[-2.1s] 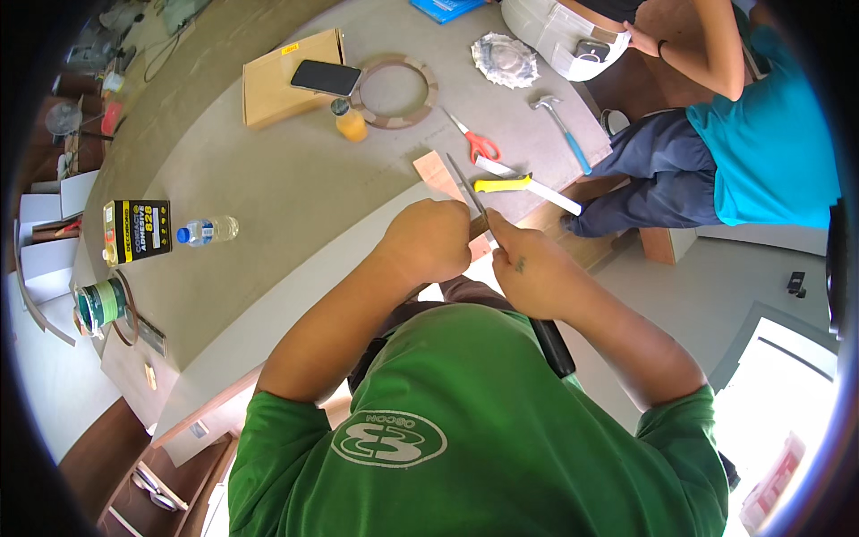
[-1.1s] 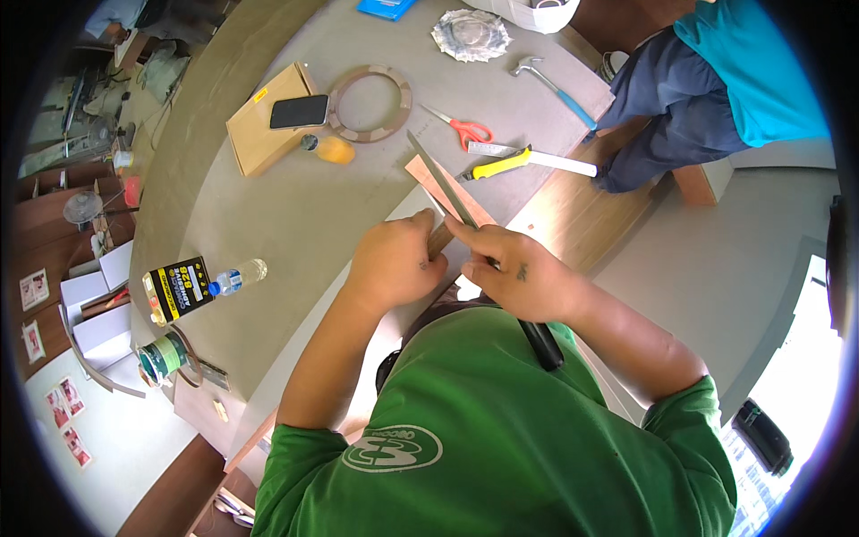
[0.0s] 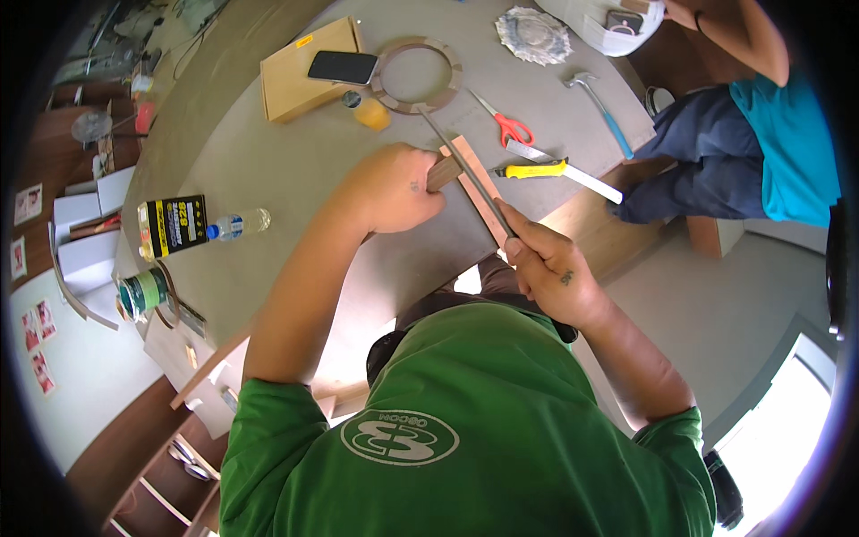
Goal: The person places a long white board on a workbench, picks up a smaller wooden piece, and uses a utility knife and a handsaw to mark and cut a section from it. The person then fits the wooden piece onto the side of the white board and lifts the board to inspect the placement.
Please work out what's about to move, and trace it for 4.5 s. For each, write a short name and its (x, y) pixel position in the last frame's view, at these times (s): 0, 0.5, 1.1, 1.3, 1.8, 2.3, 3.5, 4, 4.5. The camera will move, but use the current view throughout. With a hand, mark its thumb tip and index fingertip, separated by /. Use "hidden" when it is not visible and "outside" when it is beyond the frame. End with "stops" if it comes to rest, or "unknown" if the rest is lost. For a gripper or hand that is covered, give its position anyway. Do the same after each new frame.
long wood-grain board with white back: (285, 289) (274, 285) (301, 256) (308, 256) (281, 286) (279, 291) (273, 294) (275, 298) (271, 301)
metal file with black handle: (497, 215) (496, 204) (513, 207) (515, 208) (494, 213) (486, 194) (494, 205) (480, 185) (489, 207)
left hand: (432, 196)/(421, 183) (440, 181)/(427, 167) (439, 162)/(440, 138) (444, 152)/(444, 140) (432, 169)/(400, 164) (428, 160)/(401, 155) (435, 172)/(411, 166) stops
right hand: (507, 247)/(496, 211) (498, 220)/(488, 181) (520, 218)/(506, 183) (525, 222)/(506, 182) (505, 225)/(482, 186) (485, 194)/(469, 157) (487, 203)/(477, 172) (471, 182)/(459, 152) (486, 212)/(473, 176)

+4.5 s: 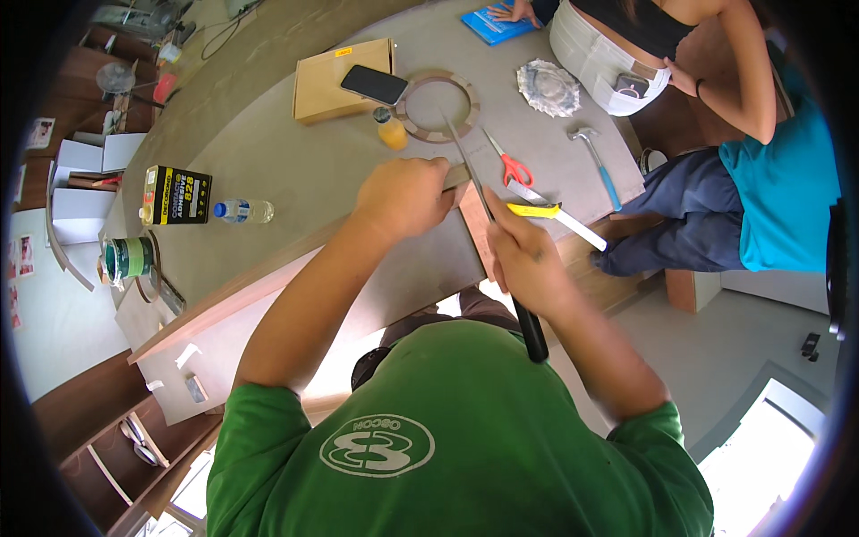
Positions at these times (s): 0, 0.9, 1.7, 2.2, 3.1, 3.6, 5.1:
long wood-grain board with white back: (275, 279) (273, 269) (270, 270) (277, 261) (278, 272) (272, 272) (254, 309)
metal file with black handle: (494, 228) (484, 205) (498, 220) (542, 278) (542, 295) (534, 283) (543, 168)
left hand: (450, 194)/(429, 186) (455, 189)/(434, 182) (456, 191)/(433, 184) (461, 183)/(476, 163) (472, 163)/(471, 169) (443, 141)/(434, 167) (476, 171)/(457, 180)
right hand: (491, 232)/(483, 200) (482, 200)/(477, 170) (493, 208)/(482, 178) (529, 269)/(527, 265) (531, 275)/(529, 284) (521, 267)/(521, 274) (551, 164)/(542, 153)

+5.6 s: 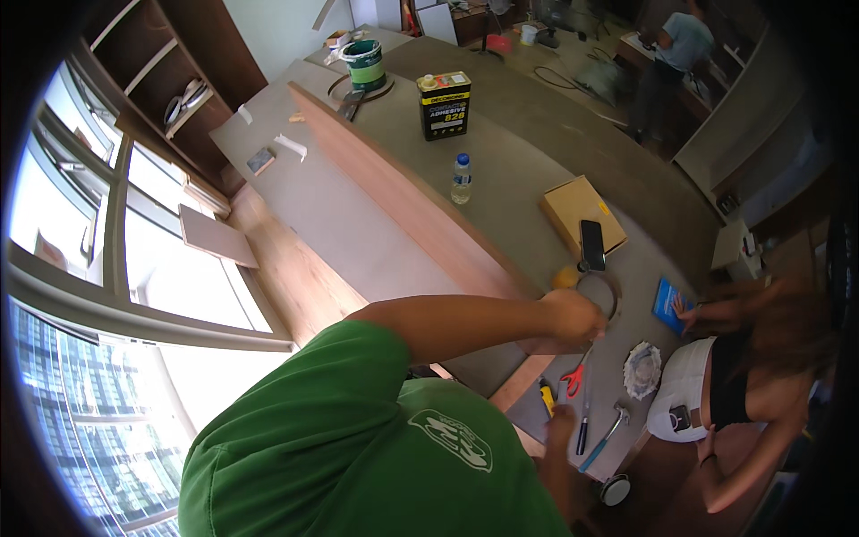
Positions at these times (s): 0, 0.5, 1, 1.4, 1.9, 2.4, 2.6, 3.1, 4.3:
long wood-grain board with white back: (413, 217) (421, 211) (430, 209) (427, 216) (410, 188) (406, 186) (396, 186) (357, 192) (372, 210)
left hand: (597, 335)/(586, 331) (615, 341)/(600, 335) (602, 315)/(593, 312) (432, 188)/(429, 159) (311, 330)/(314, 345) (302, 195)/(290, 205) (303, 142)/(299, 121) (289, 156)/(299, 147) (295, 150)/(306, 136)
right hand: (552, 407)/(553, 406) (533, 451)/(539, 446) (612, 313)/(636, 299) (554, 307)/(576, 303) (520, 267)/(551, 262) (506, 279)/(527, 282) (495, 292)/(510, 291) (436, 338)/(452, 328) (437, 331)/(459, 315)

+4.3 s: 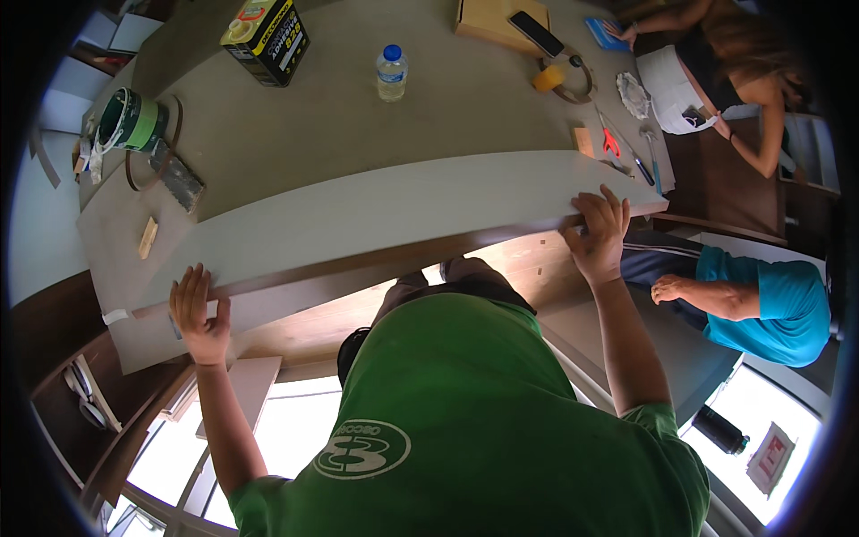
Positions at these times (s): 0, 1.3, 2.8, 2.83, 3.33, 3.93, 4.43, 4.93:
long wood-grain board with white back: (403, 222) (399, 150) (411, 204) (412, 204) (398, 207) (408, 207) (406, 207) (376, 213)
left hand: (217, 297)/(206, 272) (352, 162)/(305, 152) (334, 170)/(312, 169) (333, 170)/(312, 168) (324, 170)/(304, 169) (322, 170)/(308, 166) (314, 176)/(299, 160) (294, 248)/(287, 230)
right hand: (567, 229)/(574, 202) (522, 251)/(526, 241) (496, 239)/(476, 253) (495, 238)/(476, 253) (480, 236)/(464, 254) (478, 237)/(462, 255) (472, 235)/(461, 255) (544, 226)/(553, 220)

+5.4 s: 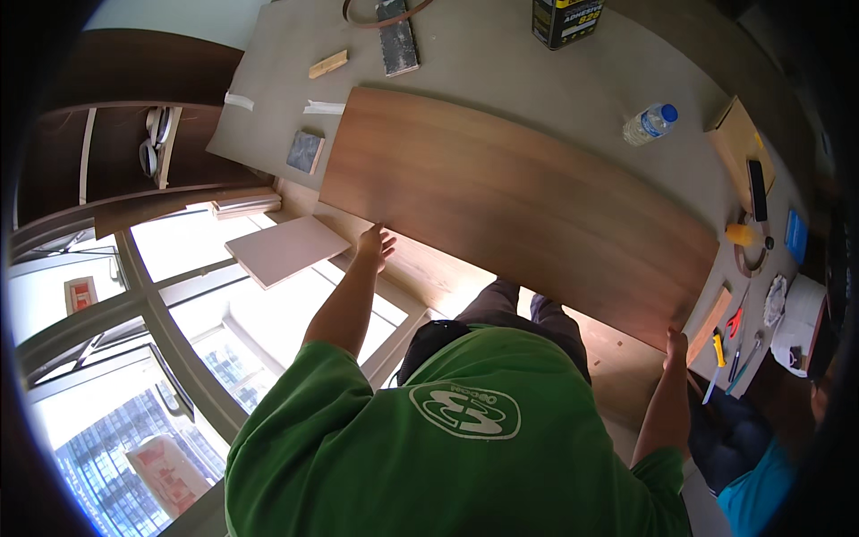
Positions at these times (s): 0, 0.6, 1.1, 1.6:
long wood-grain board with white back: (517, 201) (522, 205) (529, 210) (548, 215)
left hand: (377, 222)/(371, 229) (378, 215)/(387, 219) (375, 214)/(387, 221) (440, 277)/(450, 250)
right hand: (666, 322)/(674, 327) (661, 332)/(670, 330) (658, 330)/(669, 330) (576, 395)/(585, 379)

